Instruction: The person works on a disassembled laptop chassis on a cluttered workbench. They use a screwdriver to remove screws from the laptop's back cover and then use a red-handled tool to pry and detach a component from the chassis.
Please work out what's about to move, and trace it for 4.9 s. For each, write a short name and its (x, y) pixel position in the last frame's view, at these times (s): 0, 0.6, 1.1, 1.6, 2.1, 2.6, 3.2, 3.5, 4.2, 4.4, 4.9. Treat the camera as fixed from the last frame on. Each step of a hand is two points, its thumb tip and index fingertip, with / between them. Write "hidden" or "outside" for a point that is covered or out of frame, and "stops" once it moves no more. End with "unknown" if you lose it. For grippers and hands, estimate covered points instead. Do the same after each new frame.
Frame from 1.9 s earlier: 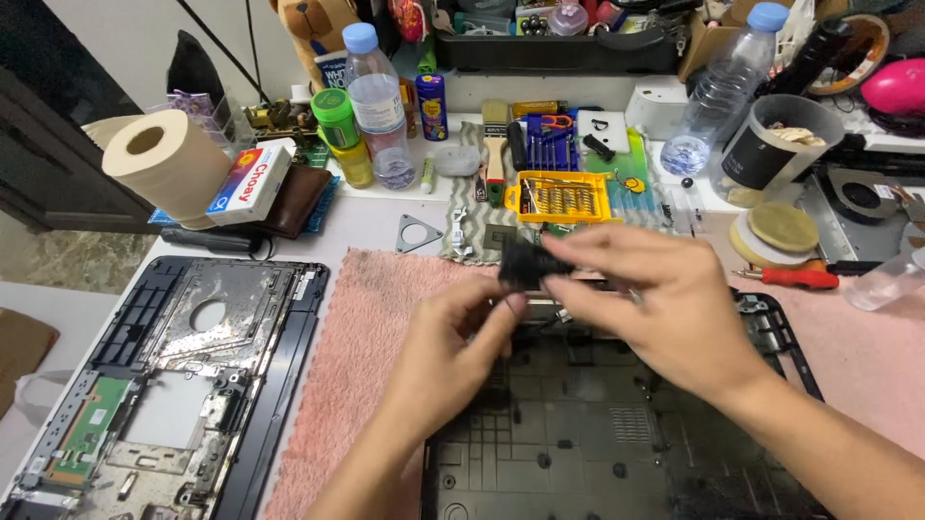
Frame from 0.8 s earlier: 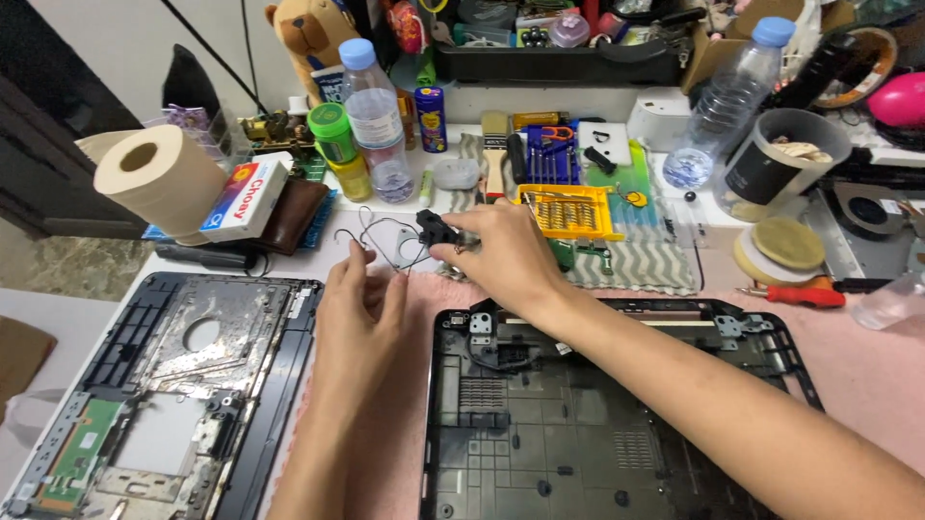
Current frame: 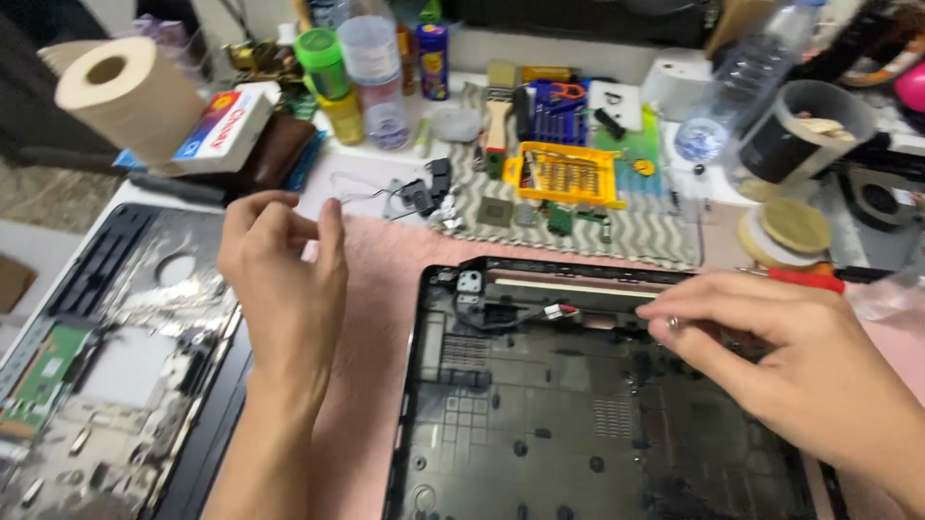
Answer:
black power jack cable with white connector: (513, 319) (499, 320) (501, 263) (467, 224) (440, 191) (416, 164) stops
silver metal hinge bracket: (468, 286) (468, 286) (468, 286) (468, 286) (468, 286) (475, 292) (459, 296) (452, 298) (475, 198) (466, 206) (458, 210)
silver metal hinge bracket: (731, 305) (731, 305) (731, 305) (731, 305) (731, 305) (731, 305) (731, 305) (720, 305) (719, 312) (719, 316) (733, 279)
slim silver metal tool: (673, 325) (548, 339) (565, 251) (596, 300) (456, 200) (602, 205) (797, 299) (766, 331) (745, 334) (745, 338) (766, 304)
left hand: (326, 201)/(323, 245) (433, 279)/(457, 261) (440, 292)/(449, 269) (459, 262)/(465, 234) (460, 274)/(464, 243) (468, 280)/(476, 255) (468, 298)/(471, 263) (467, 298)/(480, 258) (480, 197)/(490, 173) (474, 198)/(477, 185) (458, 205)/(465, 176)
right hand: (666, 334)/(644, 331) (529, 323)/(526, 313) (520, 255)/(523, 273) (576, 298)/(564, 292) (435, 181)/(437, 176) (574, 203)/(565, 182) (770, 291)/(752, 273) (741, 318)/(728, 290) (731, 328)/(714, 295) (729, 333)/(714, 299) (730, 295)/(713, 250)

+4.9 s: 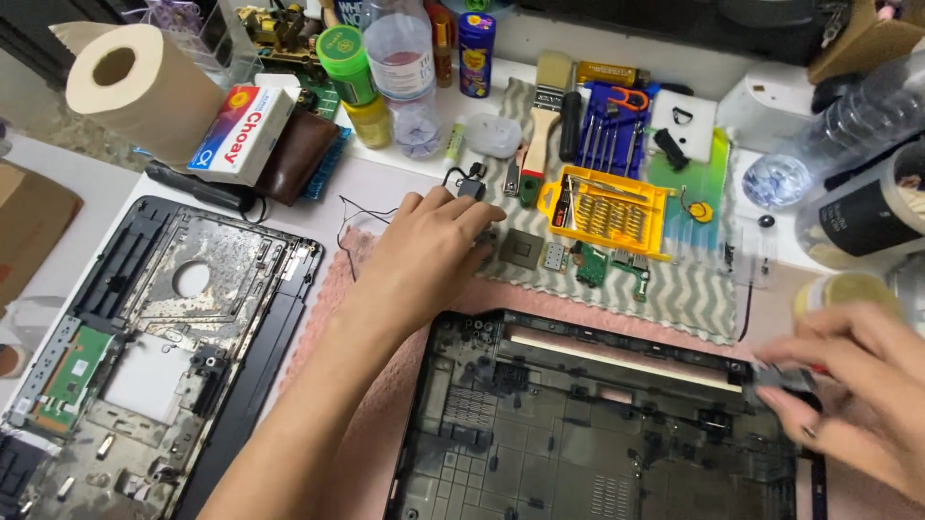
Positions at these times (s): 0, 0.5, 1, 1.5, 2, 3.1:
silver metal hinge bracket: (781, 377) (463, 205) (493, 228) stops
slim silver metal tool: (812, 428) (500, 242) (534, 252) (797, 445) (825, 504) (807, 466)
left hand: (483, 249)/(495, 217) (396, 289)/(407, 269) (438, 179)/(448, 158) outside outside outside
right hand: (772, 402)/(764, 348) (503, 212)/(486, 218) (536, 241)/(503, 220) (784, 425)/(758, 394) (814, 473)/(790, 436) (798, 446)/(784, 424)

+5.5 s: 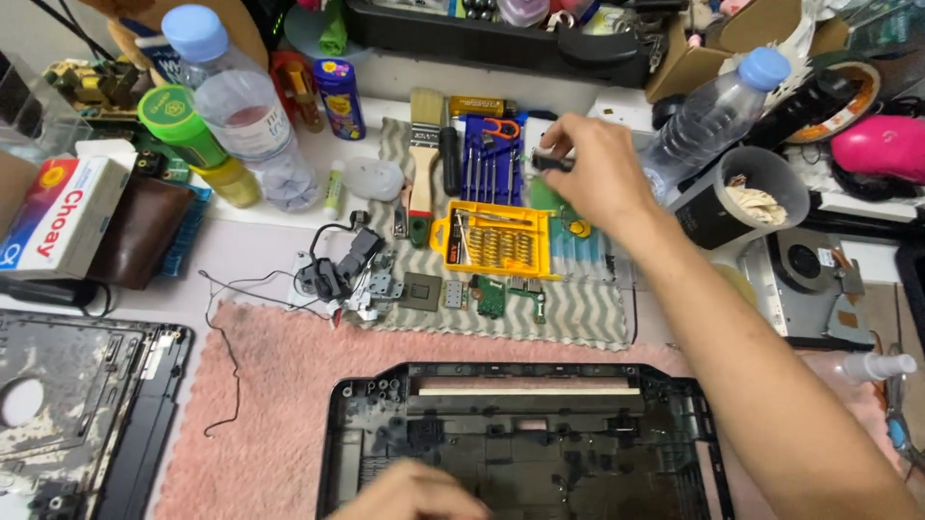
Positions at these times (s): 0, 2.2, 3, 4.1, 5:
slim silver metal tool: hidden (686, 441) (643, 447) (645, 448) (719, 428)
left hand: outside outside outside/(613, 440) outside/(630, 436) (611, 462)/(611, 441)
right hand: (542, 180)/(540, 150) (674, 446)/(667, 428) (642, 439)/(636, 434) (646, 435)/(638, 438) (719, 418)/(699, 409)

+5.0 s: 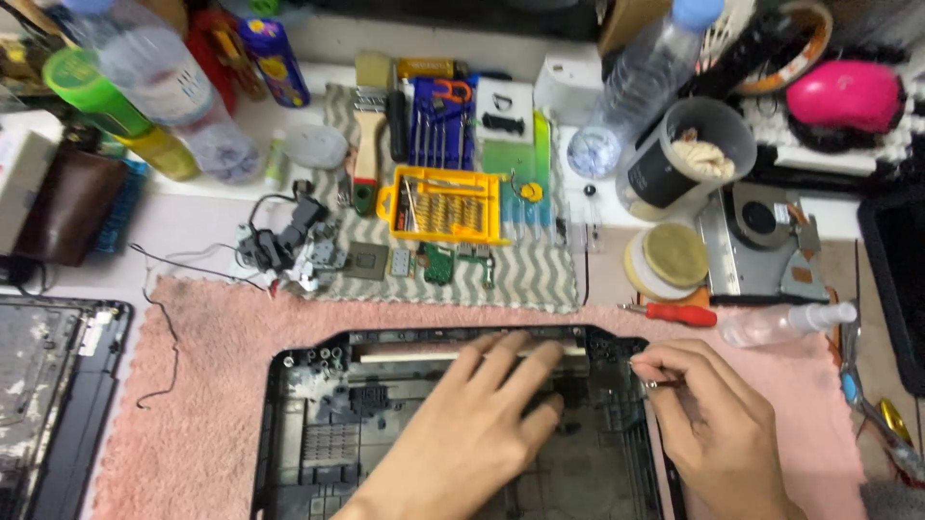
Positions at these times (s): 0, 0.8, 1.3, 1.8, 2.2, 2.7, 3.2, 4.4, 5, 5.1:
black laptop bottom cover: (462, 455) (462, 455) (462, 455) (462, 455) (479, 471) (465, 466) (465, 469) (424, 455) (455, 458) (452, 458)
slim silver metal tool: (658, 384) (528, 179) (594, 200) (609, 430) (585, 430) (602, 410) (464, 392) (455, 384) (426, 406) (424, 406)
left hand: (545, 420)/(547, 400) (580, 396)/(566, 386) (522, 406)/(528, 391) (459, 419)/(443, 408) (373, 440)/(318, 339) (356, 439)/(293, 331) (364, 443)/(289, 326) (242, 361)/(342, 368) (247, 356)/(351, 368) (246, 355)/(351, 364)
right hand: (658, 374)/(639, 366) (529, 175)/(512, 157) (553, 203)/(553, 190) (591, 414)/(583, 395) (576, 406)/(570, 393) (575, 395)/(571, 374) (444, 393)/(439, 400) (431, 367)/(424, 386) (401, 403)/(402, 397) (398, 405)/(397, 395)

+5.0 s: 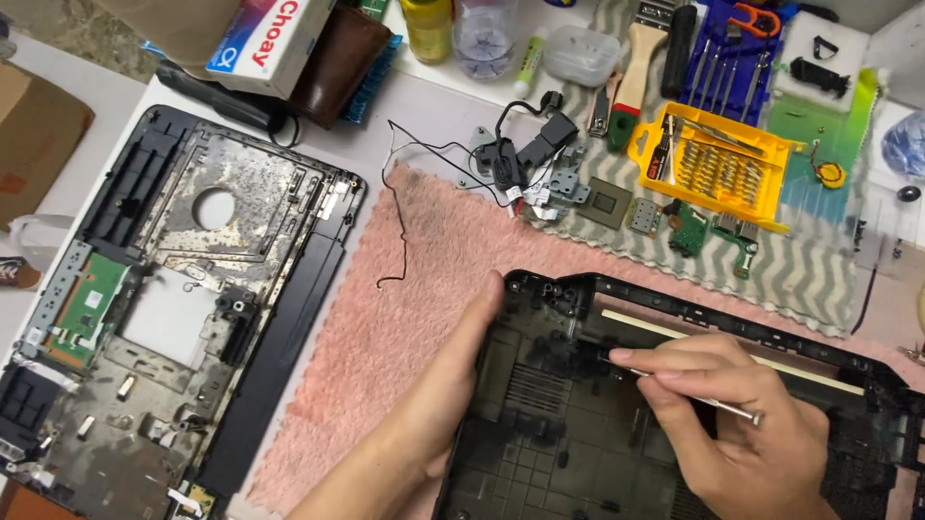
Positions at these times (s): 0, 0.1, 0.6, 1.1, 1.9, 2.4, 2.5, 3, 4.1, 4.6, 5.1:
black laptop bottom cover: (658, 451) (653, 447) (656, 440) (653, 438) (660, 438) (661, 438) (662, 441) (674, 451) (662, 450) (700, 473) (711, 503)
slim silver metal tool: (694, 397) (690, 395) (693, 402) (685, 403) (698, 404) (693, 406) (697, 393) (714, 401) hidden (674, 437) (619, 429)
left hand: (499, 274)/(584, 320) (499, 273)/(583, 315) (500, 276)/(586, 324) (501, 278)/(588, 331) (502, 279)/(588, 320) (497, 280)/(578, 311) (498, 280)/(580, 304) (500, 288)/(589, 304) (506, 281)/(605, 318) (524, 307)/(541, 367) (529, 320)/(537, 317)
right hand: (649, 380)/(666, 377) (643, 381)/(657, 372) (641, 383)/(655, 377) (634, 380)/(643, 373) (645, 376)/(656, 371) (649, 382)/(633, 374) (651, 372)/(643, 369) (651, 368)/(661, 376) (638, 373)/(641, 380) (687, 423)/(639, 388) (628, 388)/(629, 392)

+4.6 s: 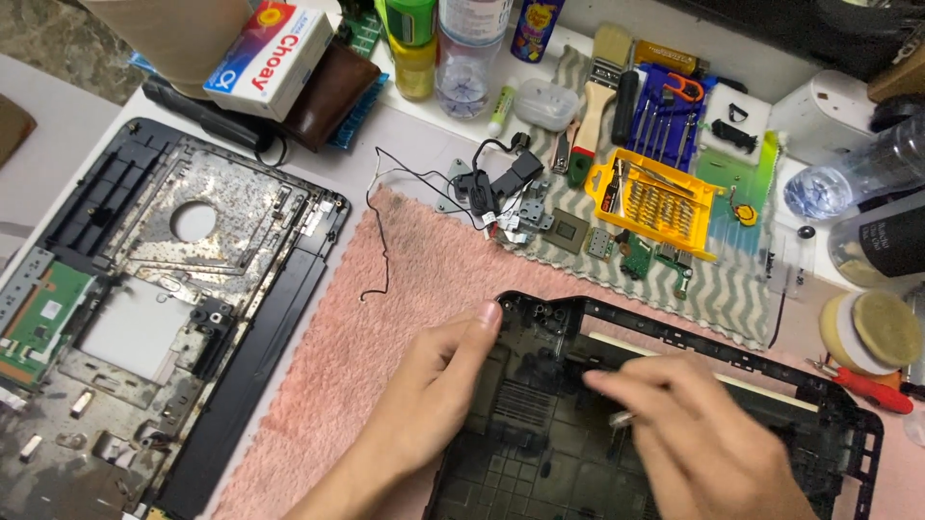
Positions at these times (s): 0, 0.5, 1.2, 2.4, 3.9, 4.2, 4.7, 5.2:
black laptop bottom cover: (643, 448) (654, 475) (652, 465) (652, 465) (704, 462) (723, 477) (722, 469) (760, 480)
slim silver metal tool: (622, 420) (576, 422) hidden (582, 369) (905, 345) outside outside outside
left hand: (495, 310)/(508, 367) (499, 324)/(505, 323) (467, 314)/(478, 280) (527, 373)/(517, 289) (569, 385)/(593, 356) (719, 454)/(767, 371) (792, 460)/(842, 383) (900, 451)/(863, 459)
right hand: (632, 408)/(592, 380) (583, 385)/(585, 390) (541, 392)/(556, 390) (537, 356)/(527, 329) (881, 351)/(828, 379) outside/(884, 465) (901, 492)/(892, 483) outside

